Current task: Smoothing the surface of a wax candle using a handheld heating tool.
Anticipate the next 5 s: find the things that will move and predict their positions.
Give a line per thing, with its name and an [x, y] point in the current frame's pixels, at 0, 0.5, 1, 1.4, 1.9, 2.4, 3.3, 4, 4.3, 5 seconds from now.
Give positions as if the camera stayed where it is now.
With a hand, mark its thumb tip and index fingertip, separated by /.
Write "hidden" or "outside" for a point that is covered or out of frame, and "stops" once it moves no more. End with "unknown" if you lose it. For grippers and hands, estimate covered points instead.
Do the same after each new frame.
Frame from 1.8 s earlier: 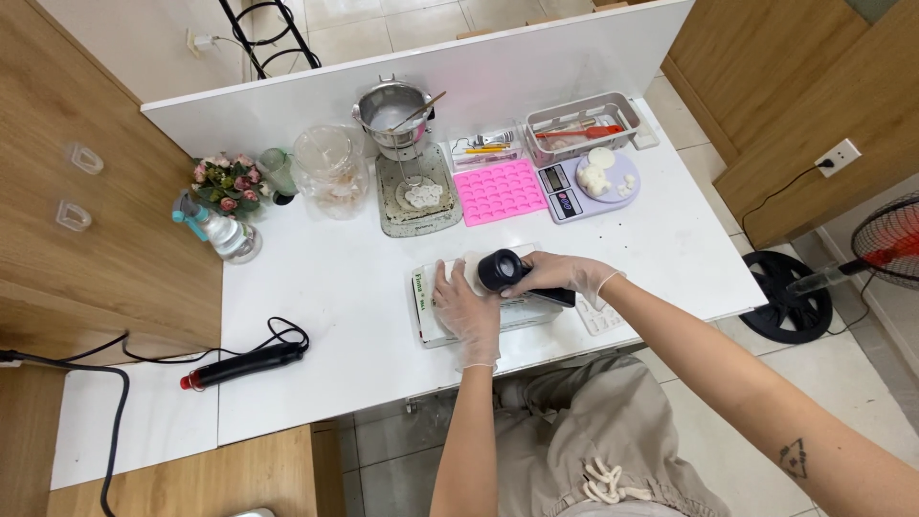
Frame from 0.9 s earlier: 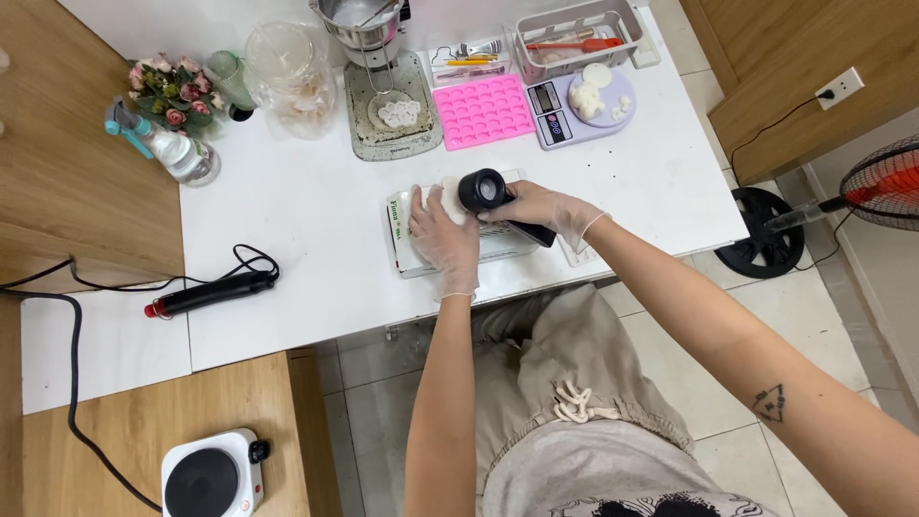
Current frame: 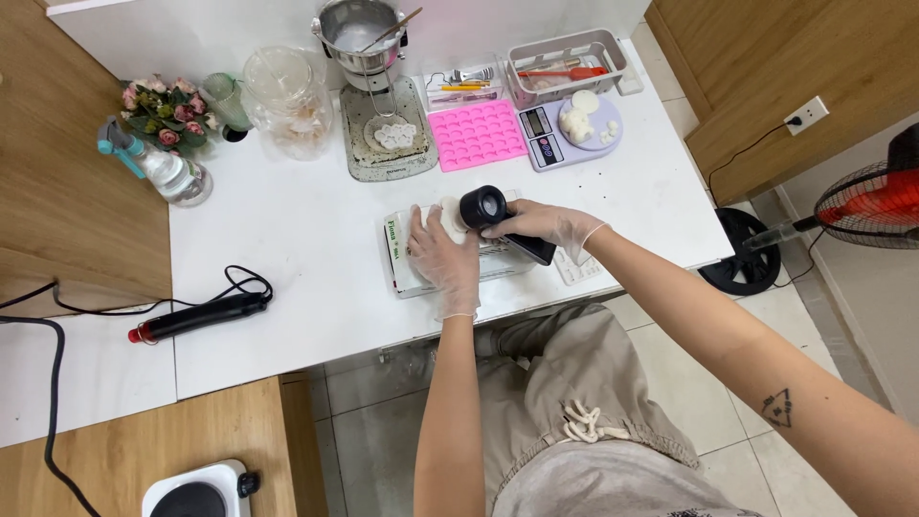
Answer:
black handheld tool with round head: [494, 217] [496, 221] [497, 214] [495, 215] [493, 226] [497, 221] [496, 218] [493, 213] [496, 217] [510, 204]
right hand: [481, 236]/[489, 234] [488, 244]/[496, 237] [480, 237]/[491, 238] [480, 238]/[491, 239] [488, 248]/[496, 242] [487, 246]/[499, 242] [480, 242]/[492, 240] [475, 236]/[484, 236] [479, 240]/[488, 237] [488, 211]/[491, 223]

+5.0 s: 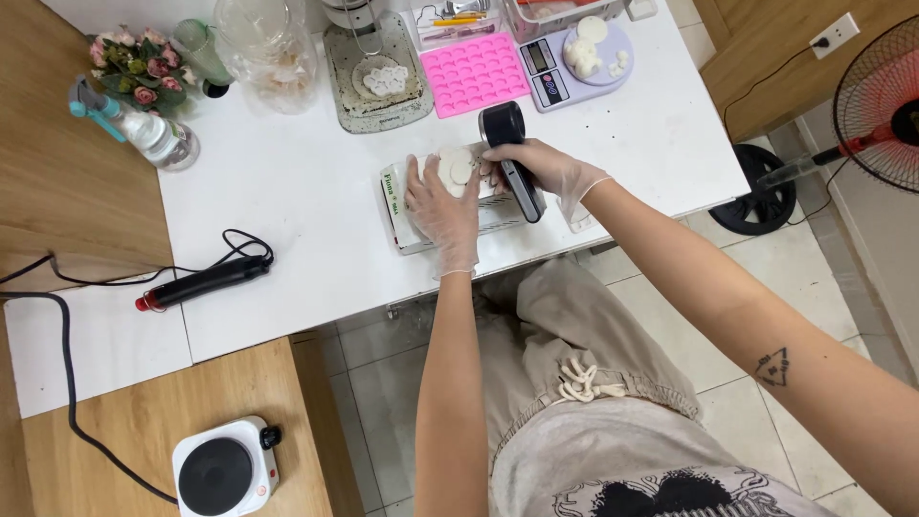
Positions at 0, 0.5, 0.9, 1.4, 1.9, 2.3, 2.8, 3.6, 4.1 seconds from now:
black handheld tool with round head: [507, 144] [493, 165] [503, 146] stops
left hand: [477, 176]/[436, 158] [473, 181]/[434, 159] [464, 169]/[411, 159] [463, 165]/[416, 163] [466, 166]/[417, 165] [470, 169]/[416, 166] [465, 168]/[417, 169] [458, 146]/[410, 159] [453, 142]/[410, 150]
right hand: [483, 153]/[487, 166] [485, 191]/[493, 189] [481, 168]/[490, 175] [482, 165]/[490, 173] stops

